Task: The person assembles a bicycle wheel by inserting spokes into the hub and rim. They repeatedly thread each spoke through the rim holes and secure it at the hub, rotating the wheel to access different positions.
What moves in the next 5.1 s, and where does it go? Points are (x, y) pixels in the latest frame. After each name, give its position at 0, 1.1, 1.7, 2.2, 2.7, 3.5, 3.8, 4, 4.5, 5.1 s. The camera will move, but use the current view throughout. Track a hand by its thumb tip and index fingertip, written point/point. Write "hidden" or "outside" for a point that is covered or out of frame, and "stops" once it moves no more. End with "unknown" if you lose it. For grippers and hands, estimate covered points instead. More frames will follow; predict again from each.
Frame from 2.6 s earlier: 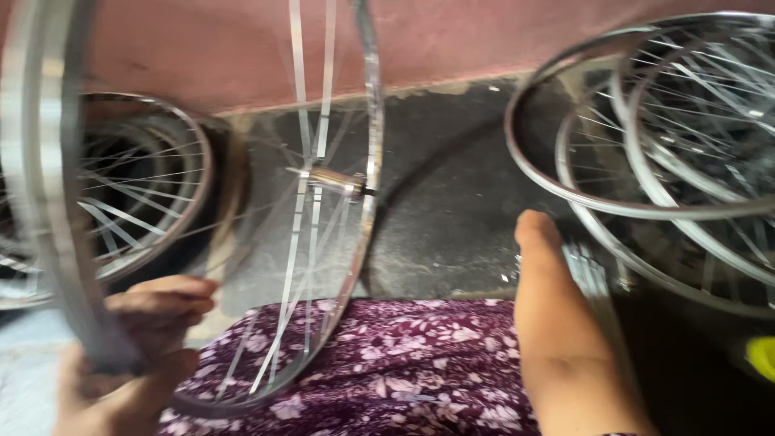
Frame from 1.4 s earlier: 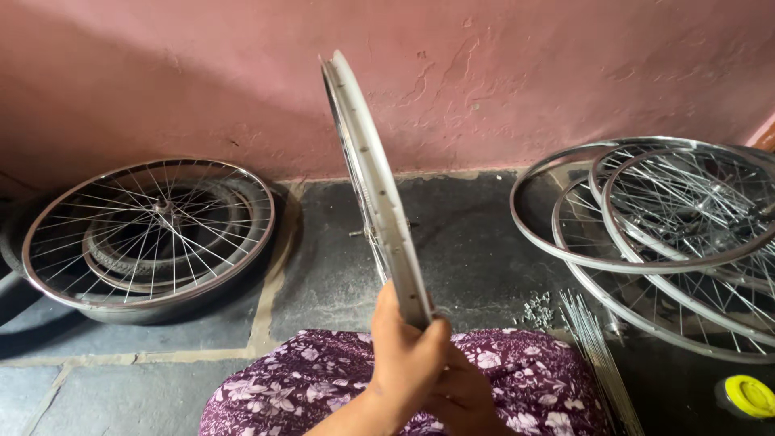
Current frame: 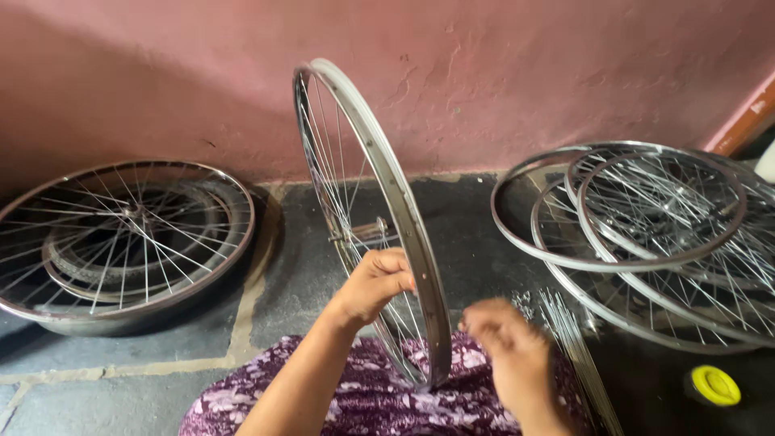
left hand: (417, 279)/(419, 283) (420, 270)/(430, 268) (417, 274)/(426, 270) (411, 275)/(423, 273) (413, 274)/(426, 277) (408, 266)/(418, 267) (412, 272)/(420, 271) (412, 275)/(419, 271) stops
right hand: (468, 325)/(464, 321) (430, 280)/(435, 270) (437, 302)/(423, 278) (426, 311)/(416, 285) (416, 371)/(431, 328) (424, 302)/(417, 277) (423, 297)/(420, 280) (428, 288)/(429, 277) (431, 288)/(426, 276) (417, 284)/(422, 275)

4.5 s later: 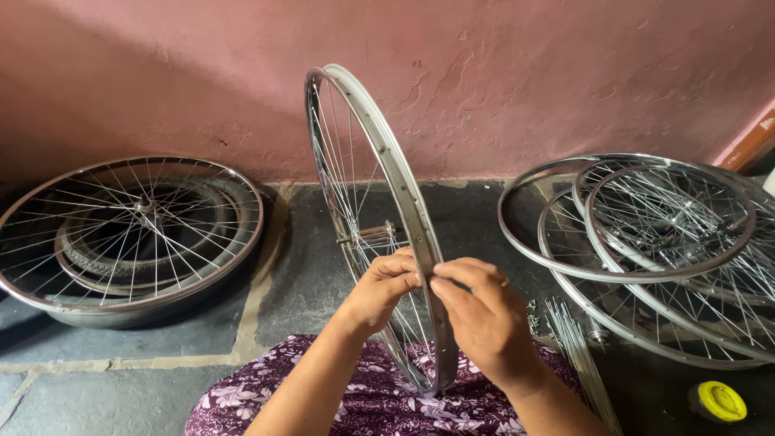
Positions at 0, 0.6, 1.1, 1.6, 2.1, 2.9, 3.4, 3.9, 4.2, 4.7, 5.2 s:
partly laced silver bicycle wheel: (375, 233) (372, 233) (372, 231) (373, 232) (375, 231) (376, 232) (372, 229) (368, 235) (360, 240) (354, 236) (350, 235)
left hand: (423, 279)/(429, 275) (421, 282)/(428, 272) (420, 277)/(431, 275) (421, 279)/(430, 284) (422, 275)/(432, 283) (420, 272)/(433, 274) (377, 284)/(337, 225) (334, 301)/(301, 223) (290, 348)/(282, 272) (256, 369)/(244, 307) (258, 372)/(248, 312)
right hand: (441, 291)/(436, 279) (427, 287)/(432, 278) (423, 291)/(429, 278) (424, 382)/(448, 338) (422, 383)/(448, 339) (413, 386)/(429, 341) (332, 397)/(335, 359) (368, 375)/(355, 365) (547, 357)/(550, 337) (595, 401)/(604, 402) (623, 385)/(627, 376)

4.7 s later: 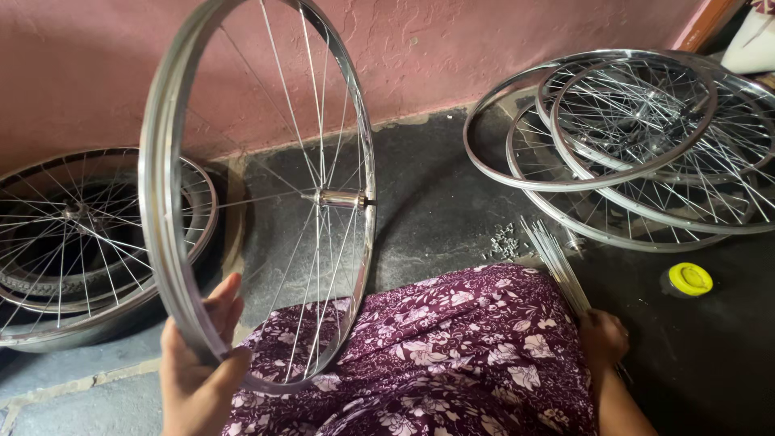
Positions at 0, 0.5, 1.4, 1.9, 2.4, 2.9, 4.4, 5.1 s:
partly laced silver bicycle wheel: (315, 197) (309, 197) (294, 194) (292, 196) (297, 195) (292, 190) (323, 196) (327, 200)
thin metal spoke: hidden (591, 237) (443, 187) (421, 195) (416, 197) (371, 247) (367, 198) (292, 205)
left hand: (244, 355)/(212, 298) (246, 357)/(217, 302) (185, 343)/(155, 290) (185, 349)/(151, 298) (193, 352)/(159, 299) (148, 319)/(126, 264) (228, 243)/(246, 236) (227, 211)/(231, 201)
right hand: (580, 301)/(589, 301) (604, 282)/(607, 273) (492, 186)/(472, 184) (470, 192)/(448, 191) (462, 191)/(443, 193) (379, 267)/(380, 258) (363, 211)/(374, 185) (365, 215)/(385, 189)

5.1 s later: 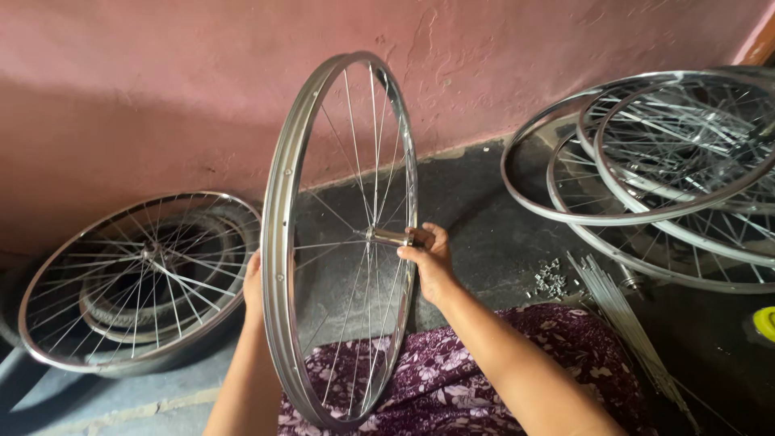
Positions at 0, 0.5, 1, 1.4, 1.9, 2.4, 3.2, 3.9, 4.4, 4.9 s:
partly laced silver bicycle wheel: (366, 237) (359, 238) (361, 237) (361, 238) (357, 234) (359, 234) (370, 231) (351, 225) (346, 223) (380, 219)
thin metal spoke: (333, 243) (318, 227) (323, 226) (327, 224) hidden hidden hidden hidden hidden hidden
left hand: (275, 250)/(279, 241) (259, 215)/(257, 209) (305, 202)/(275, 226) (296, 200)/(296, 191) (272, 291)/(291, 284) (316, 392)/(307, 343) (325, 393)/(312, 333) (271, 351)/(263, 338) (238, 263)/(236, 227) (293, 254)/(307, 217)
right hand: (402, 252)/(422, 225) (394, 254)/(400, 229) (395, 253)/(401, 228) (394, 253)/(401, 226) (395, 242)/(388, 236) (395, 241)/(389, 236) (406, 237)/(401, 231) (438, 246)/(449, 218) (569, 275)/(571, 272) (565, 279)/(571, 286)

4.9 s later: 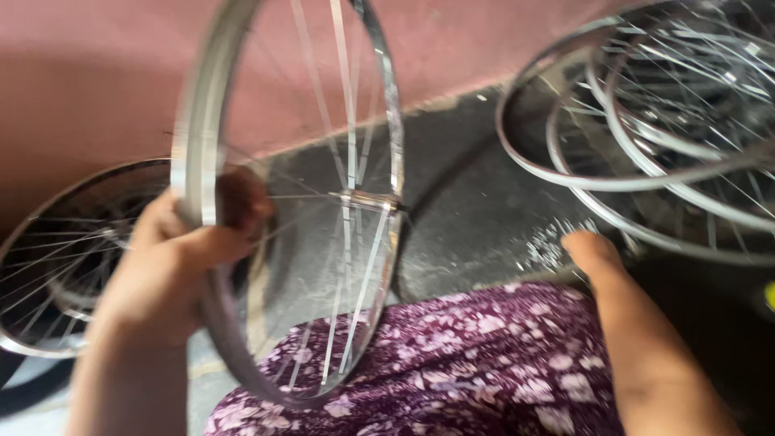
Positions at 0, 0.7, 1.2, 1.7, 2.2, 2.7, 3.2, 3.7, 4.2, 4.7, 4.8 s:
partly laced silver bicycle wheel: (339, 199) (337, 210) (318, 217) (321, 215) (323, 215) (330, 215) (319, 219) (313, 222) (310, 225) stops
left hand: (232, 247)/(250, 201) (352, 259)/(342, 236) (392, 300)/(392, 255) (410, 245)/(415, 237) (388, 246)/(395, 243) (379, 260)/(384, 256) (381, 251)/(390, 244) (384, 241)/(395, 232) (383, 240)/(392, 233) (374, 243)/(392, 236) (375, 240)/(395, 233)
right hand: (563, 240)/(568, 247) (475, 295)/(459, 305) (402, 361)/(402, 353) (418, 352)/(417, 342) (424, 346)/(423, 343) (413, 362)/(410, 357) (418, 270)/(416, 258) (393, 255)/(380, 245) (387, 270)/(373, 262) (396, 278)/(366, 262) (401, 277)/(368, 258)

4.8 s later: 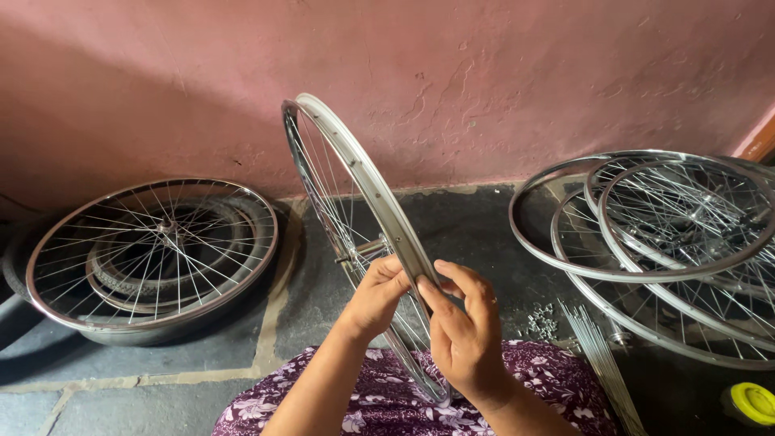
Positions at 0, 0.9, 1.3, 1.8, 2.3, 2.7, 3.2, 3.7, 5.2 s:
left hand: (414, 273)/(429, 273) (409, 274)/(418, 272) (417, 279)/(423, 276) (420, 286)/(427, 266) (423, 277)/(433, 276) (423, 273)/(432, 274) (417, 282)/(426, 284) (422, 276)/(428, 269) (305, 215)/(308, 153)
right hand: (438, 302)/(421, 277) (432, 300)/(421, 281) (430, 287)/(428, 273) (433, 286)/(430, 271) (447, 363)/(467, 324) (437, 402)/(448, 364) (430, 405)/(436, 379) (429, 404)/(438, 384) (419, 405)/(414, 376)

